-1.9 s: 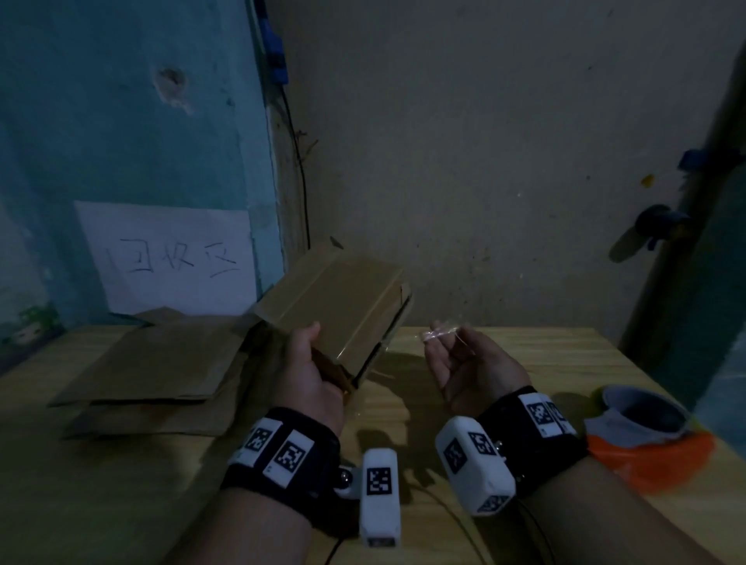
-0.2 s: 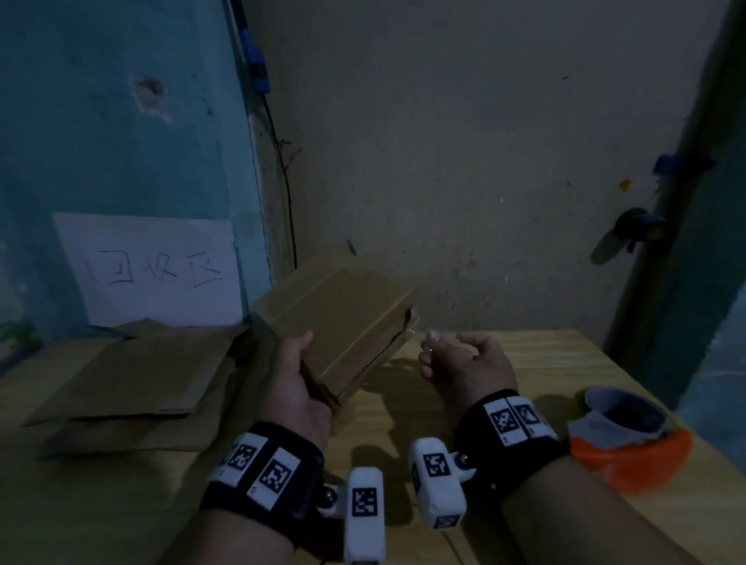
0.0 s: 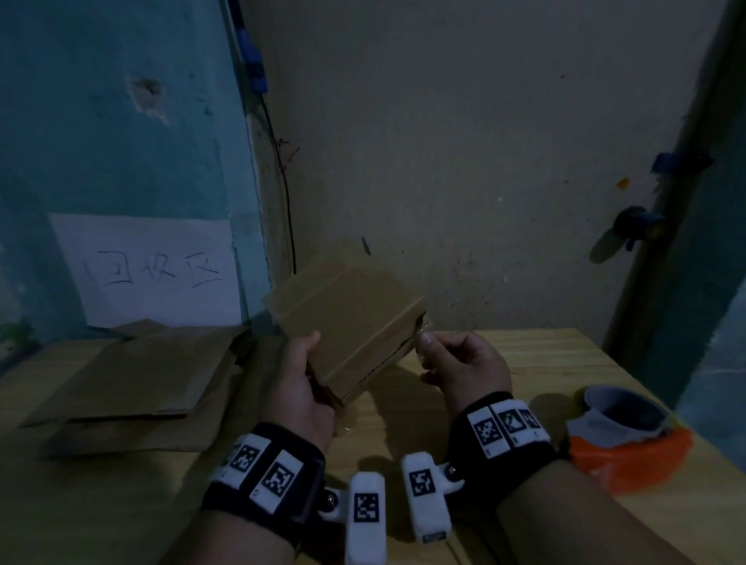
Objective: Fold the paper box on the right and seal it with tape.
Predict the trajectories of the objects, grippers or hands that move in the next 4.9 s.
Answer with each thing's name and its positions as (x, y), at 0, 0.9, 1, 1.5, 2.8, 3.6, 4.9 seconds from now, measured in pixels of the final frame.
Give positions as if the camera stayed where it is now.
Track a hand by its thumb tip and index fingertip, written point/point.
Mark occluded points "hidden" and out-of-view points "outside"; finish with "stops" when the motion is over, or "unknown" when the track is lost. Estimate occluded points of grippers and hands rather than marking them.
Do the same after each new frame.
small brown cardboard box: (346, 319) (350, 325) (350, 326) (304, 318) (308, 319) (312, 318) (374, 322)
strip of clear tape: (421, 332) (440, 324) (441, 324) (428, 348) (411, 363) (362, 401) (362, 401)
left hand: (318, 331)/(331, 330) (319, 331)/(320, 327) (313, 330)/(317, 327) (267, 329)/(281, 330) (271, 327)/(280, 331) (275, 327)/(281, 330) (311, 324)/(300, 302)
right hand: (425, 337)/(429, 342) (450, 330)/(447, 332) (456, 331)/(451, 332) (432, 343)/(434, 339) (412, 352)/(417, 372) (419, 341)/(417, 355) (411, 344)/(421, 332)

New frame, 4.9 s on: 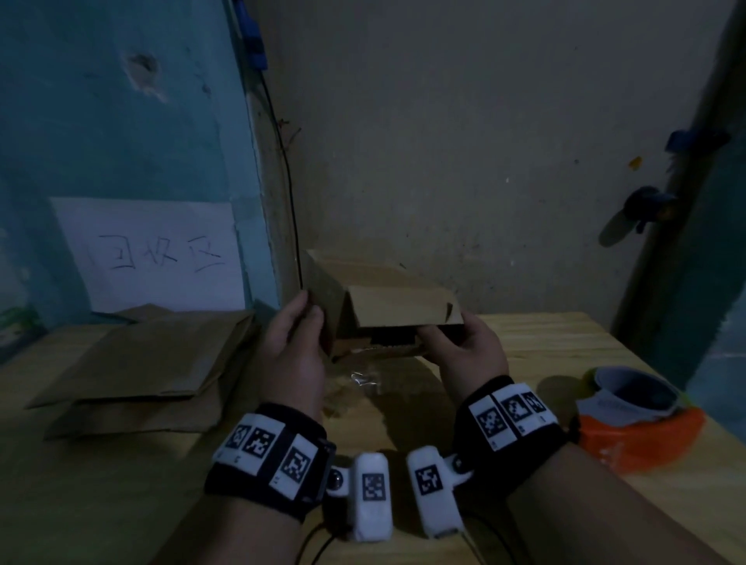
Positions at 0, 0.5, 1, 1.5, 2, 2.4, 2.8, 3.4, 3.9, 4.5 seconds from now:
small brown cardboard box: (379, 303) (391, 305) (396, 302) (378, 320) (365, 317) (365, 315) (364, 314) (384, 308) (355, 304) (362, 314)
left hand: (315, 305)/(303, 283) (346, 310)/(319, 286) (355, 320)/(326, 286) (352, 308)/(318, 290) (366, 331)/(327, 307) (359, 337)/(330, 310) (358, 344)/(331, 312) (337, 333)/(341, 312) (303, 307)/(322, 300) (289, 311)/(313, 298)
right hand: (416, 326)/(426, 314) (429, 344)/(439, 322) (431, 334)/(454, 311) (435, 332)/(427, 323) (433, 322)/(417, 316) (445, 321)/(432, 337) (433, 320)/(417, 334) (466, 293)/(442, 306) (431, 302)/(426, 303) (418, 325)/(453, 302)

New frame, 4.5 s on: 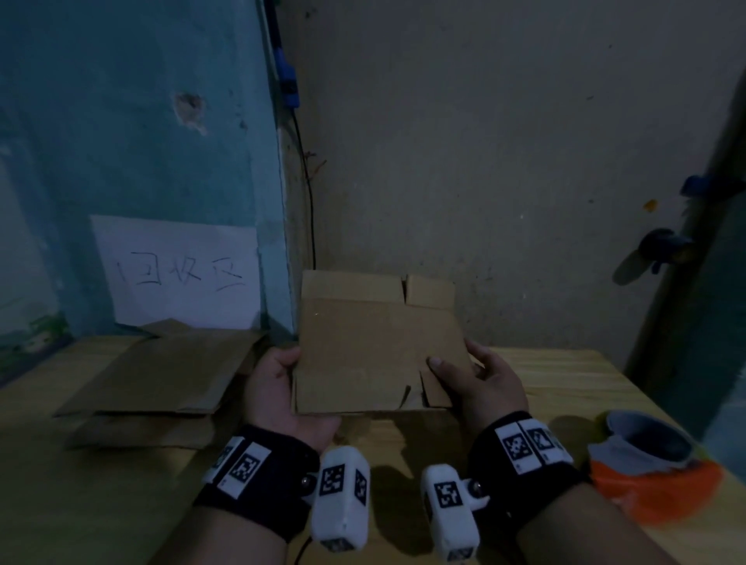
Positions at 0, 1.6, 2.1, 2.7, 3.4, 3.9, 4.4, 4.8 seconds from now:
small brown cardboard box: (375, 344) hidden (351, 303) (313, 306) (137, 323) (156, 366) (162, 375) (183, 375)
strip of clear tape: hidden (427, 357) hidden hidden (382, 432) stops
right hand: (429, 358)/(465, 335) (436, 365)/(444, 373) (440, 362)/(448, 369) (436, 280)/(402, 293) (263, 317)/(257, 325) (234, 350)/(235, 338) (196, 399)/(231, 373) (216, 389)/(230, 381)

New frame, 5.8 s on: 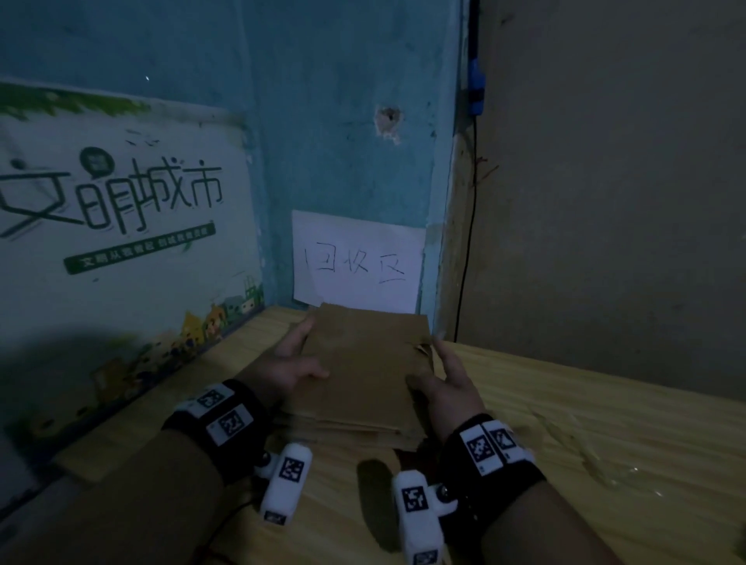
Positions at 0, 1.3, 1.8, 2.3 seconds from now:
small brown cardboard box: (359, 363) hidden hidden (331, 317)
stack of flattened cardboard: (350, 431) hidden hidden (334, 358)
right hand: (414, 376)/(425, 334) (441, 339)/(413, 349) (452, 338)/(414, 353) (454, 340)/(414, 354)

